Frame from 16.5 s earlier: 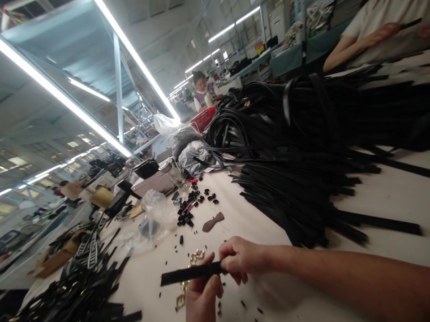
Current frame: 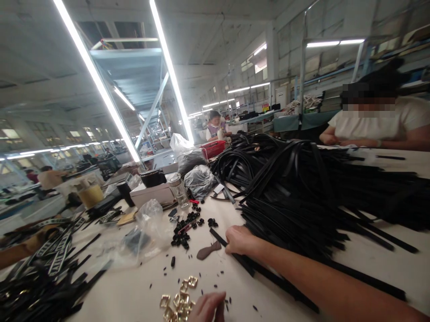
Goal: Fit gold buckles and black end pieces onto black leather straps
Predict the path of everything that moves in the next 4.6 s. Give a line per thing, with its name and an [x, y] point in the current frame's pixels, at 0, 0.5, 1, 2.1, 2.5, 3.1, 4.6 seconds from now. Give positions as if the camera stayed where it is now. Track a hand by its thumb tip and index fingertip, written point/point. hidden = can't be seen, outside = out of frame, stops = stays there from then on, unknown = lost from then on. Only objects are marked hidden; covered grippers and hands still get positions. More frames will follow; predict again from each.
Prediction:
black leather strap: [232, 251] [227, 270] [224, 272] [228, 266] [236, 264] [231, 291] [224, 285]
right hand: [231, 250]/[231, 246] [224, 260]/[223, 262] [236, 246]/[236, 249] [233, 251]/[227, 245] [244, 244]/[230, 238] [236, 274]/[226, 268] [231, 285]/[234, 289]

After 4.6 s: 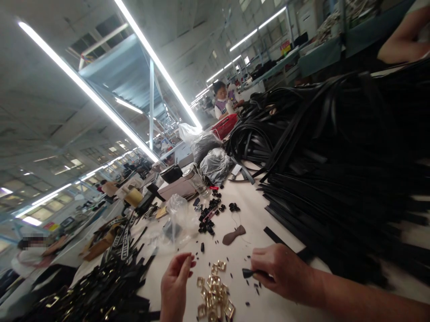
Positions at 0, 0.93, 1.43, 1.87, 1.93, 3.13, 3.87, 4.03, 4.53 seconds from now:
black leather strap: [250, 273] [248, 265] [252, 297] [253, 282] [254, 279] [255, 288] [260, 292] stops
small black loop end piece: [193, 259] [223, 266] [239, 289] [240, 281] [240, 281] hidden hidden [251, 293] [253, 298]
left hand: [191, 258]/[190, 257] [225, 264]/[220, 264] [234, 283]/[231, 273] [240, 281]/[236, 283] [238, 280]/[235, 283] [254, 294]/[248, 284] [249, 289]/[253, 301] [245, 288]/[248, 297] [246, 292]/[253, 311]
right hand: [258, 272]/[261, 277] [254, 268]/[256, 270] [257, 300]/[262, 302] [253, 285]/[258, 287] [254, 284]/[257, 286] [253, 273]/[239, 260] [262, 306]/[260, 295] [265, 295]/[262, 291] [266, 296]/[264, 303]

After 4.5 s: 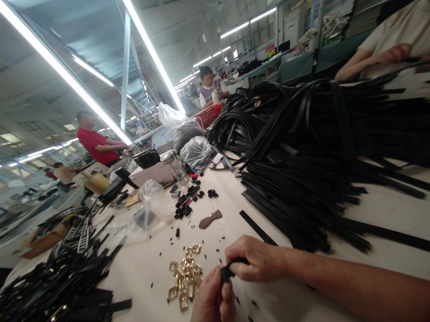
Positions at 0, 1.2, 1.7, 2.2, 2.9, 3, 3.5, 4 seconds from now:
black leather strap: [232, 266] [230, 265] [228, 262] [228, 253] [225, 247] [225, 246] [225, 251] [225, 251]
small black loop end piece: [226, 273] [226, 268] [224, 261] [222, 256] [219, 249] [220, 248] [220, 253] [219, 254]
left hand: [220, 268]/[224, 285] [219, 263]/[223, 272] unknown
right hand: [237, 269]/[235, 276] [227, 275]/[225, 267] [229, 264]/[231, 265] [231, 254]/[229, 256] [229, 250]/[226, 248] [228, 250]/[226, 248] [226, 257]/[225, 255] [226, 258]/[225, 255]

